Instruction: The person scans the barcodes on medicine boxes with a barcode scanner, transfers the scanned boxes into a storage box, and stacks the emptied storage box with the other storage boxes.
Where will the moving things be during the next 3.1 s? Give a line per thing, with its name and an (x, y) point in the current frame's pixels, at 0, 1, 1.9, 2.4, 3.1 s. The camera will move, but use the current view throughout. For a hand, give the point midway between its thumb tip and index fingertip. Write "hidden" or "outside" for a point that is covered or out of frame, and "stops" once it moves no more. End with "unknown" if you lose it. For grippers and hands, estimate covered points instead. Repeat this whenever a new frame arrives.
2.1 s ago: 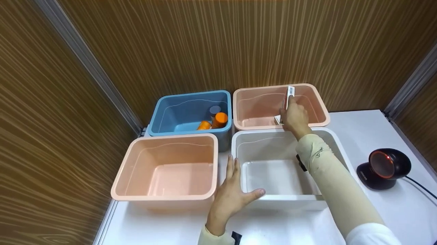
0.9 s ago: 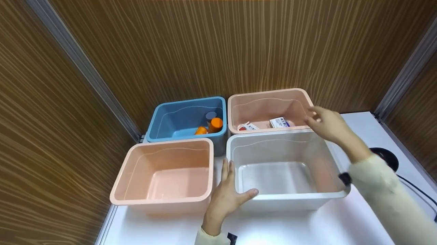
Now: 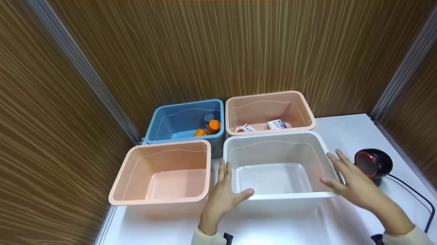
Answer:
left hand: (243, 173) (239, 155) (233, 157) stops
right hand: (327, 163) (317, 150) (327, 150) stops

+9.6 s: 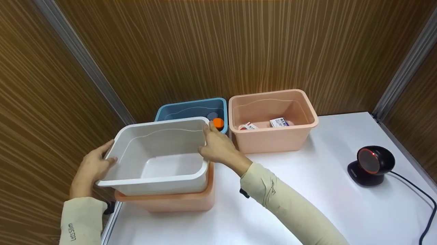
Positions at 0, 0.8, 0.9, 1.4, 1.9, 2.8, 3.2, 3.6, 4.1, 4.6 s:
white plastic storage box: (160, 156) (161, 159) (161, 159) (163, 160) (163, 162) (167, 165) stops
left hand: (119, 147) (123, 152) (123, 152) (125, 154) (126, 157) (129, 159) (129, 160) (129, 161) (129, 160) (124, 158)
right hand: (206, 134) (206, 137) (206, 138) (206, 139) (207, 142) (210, 148) stops

